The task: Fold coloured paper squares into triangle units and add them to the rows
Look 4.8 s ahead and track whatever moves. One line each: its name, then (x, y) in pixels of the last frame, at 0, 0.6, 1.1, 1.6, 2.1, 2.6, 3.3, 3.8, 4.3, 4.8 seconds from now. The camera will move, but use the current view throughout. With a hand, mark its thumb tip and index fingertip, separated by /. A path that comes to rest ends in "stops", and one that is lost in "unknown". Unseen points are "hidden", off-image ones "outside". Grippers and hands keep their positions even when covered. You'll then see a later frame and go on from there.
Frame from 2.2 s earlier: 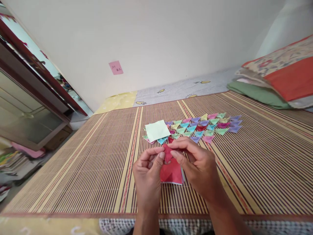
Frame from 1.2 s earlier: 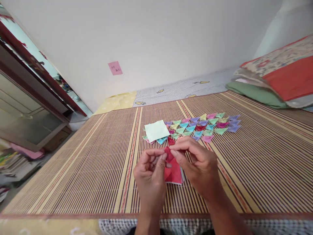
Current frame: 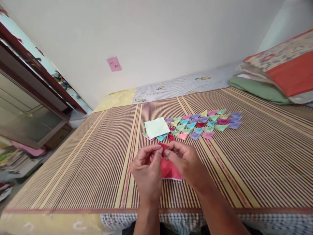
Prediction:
small red folded paper piece: (164, 149) (162, 148) (163, 150) (167, 152) (172, 148) (170, 146) (168, 145) (172, 145) (171, 152) (176, 162)
left hand: (161, 148)/(160, 147) (159, 146)/(154, 146) (163, 147)/(157, 146) (171, 152)/(158, 144) (175, 150)/(170, 157) (175, 150)/(170, 149) (169, 149)/(164, 149) (171, 150)/(168, 148) (171, 152)/(168, 150) (179, 169)/(183, 159)
right hand: (163, 150)/(164, 157) (161, 152)/(161, 160) (166, 146)/(167, 153) (169, 150)/(166, 152) (177, 141)/(177, 146) (178, 141)/(175, 145) (174, 140)/(173, 145) (177, 138)/(177, 144) (174, 148)/(176, 155) (174, 153)/(178, 158)

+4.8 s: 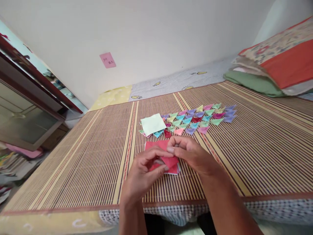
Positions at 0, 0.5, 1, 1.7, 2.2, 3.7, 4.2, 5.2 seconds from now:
small red folded paper piece: (169, 157) (167, 157) (166, 155) (168, 154) (169, 151) (163, 148) (162, 145) (162, 146)
left hand: (172, 165)/(175, 155) (169, 157)/(171, 160) (171, 156)/(166, 162) (171, 154)/(169, 161) (170, 150)/(167, 155) (163, 147)/(162, 151) (164, 145)/(157, 143) (159, 143)/(159, 151)

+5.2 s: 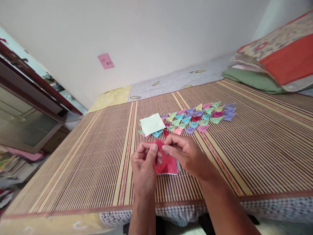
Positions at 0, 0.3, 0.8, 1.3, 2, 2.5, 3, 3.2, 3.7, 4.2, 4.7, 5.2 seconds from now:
small red folded paper piece: (160, 146) (159, 145) (157, 148) (160, 157) hidden hidden hidden hidden hidden hidden hidden hidden
left hand: (157, 144)/(157, 151) (157, 142)/(156, 151) (151, 142)/(150, 144) (161, 154)/(159, 155) unknown
right hand: (162, 146)/(166, 155) (162, 147)/(165, 155) (163, 148)/(165, 156) (166, 153)/(166, 164) unknown

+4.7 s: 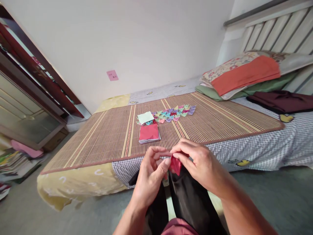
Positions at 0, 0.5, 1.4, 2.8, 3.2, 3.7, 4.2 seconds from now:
small red folded paper piece: (175, 164) (165, 159) (166, 157) (166, 158) (168, 160) (168, 163) (168, 164)
left hand: (171, 159)/(168, 153) (168, 156)/(167, 149) (166, 159)/(170, 161) (167, 157)/(170, 154) (167, 157)/(170, 156) (169, 159)/(171, 160) (170, 162)/(173, 159)
right hand: (175, 152)/(172, 158) (172, 157)/(173, 161) (173, 155)/(170, 159) (177, 152)/(174, 157) (176, 153)/(171, 159) (172, 155)/(171, 163) (171, 158)/(168, 162)

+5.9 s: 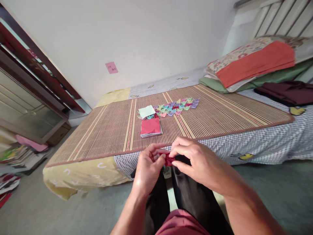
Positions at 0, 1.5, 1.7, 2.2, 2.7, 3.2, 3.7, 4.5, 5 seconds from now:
left hand: (171, 155)/(167, 147) (162, 145)/(168, 148) (160, 142)/(172, 147) (164, 144)/(172, 147) (164, 145)/(171, 148) (164, 144)/(170, 147) (163, 142)/(173, 145) (167, 145)/(175, 149) (167, 145)/(173, 150)
right hand: (175, 158)/(171, 162) (174, 152)/(175, 161) (172, 153)/(170, 159) (169, 151)/(166, 155) (169, 150)/(169, 159) (168, 151)/(167, 157) (176, 147)/(173, 152) (174, 157)/(173, 162) (170, 156)/(170, 160)

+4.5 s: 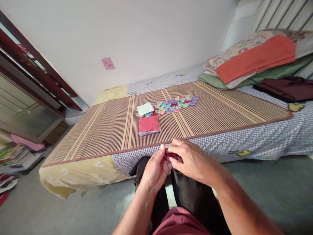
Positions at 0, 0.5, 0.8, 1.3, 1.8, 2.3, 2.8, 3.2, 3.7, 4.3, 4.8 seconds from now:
small red folded paper piece: (170, 155) (166, 155) (166, 154) (168, 157) (166, 153) (165, 156) (165, 156) (163, 158) (164, 156) stops
left hand: (165, 144)/(173, 147) (165, 144)/(172, 148) (162, 142)/(172, 147) (168, 147)/(172, 146) (174, 154)/(172, 148) (174, 162)/(170, 143) (166, 151)/(163, 140) (165, 154)/(167, 148) (159, 143)/(162, 144) (153, 142)/(166, 147) (153, 143)/(165, 146)
right hand: (173, 155)/(172, 161) (169, 154)/(168, 159) (170, 150)/(170, 156) (172, 152)/(175, 161) (169, 150)/(170, 158) (169, 150)/(170, 158) (167, 150)/(170, 158) (165, 152)/(166, 160) (166, 152)/(168, 158) (176, 142)/(175, 147) (170, 151)/(166, 154)

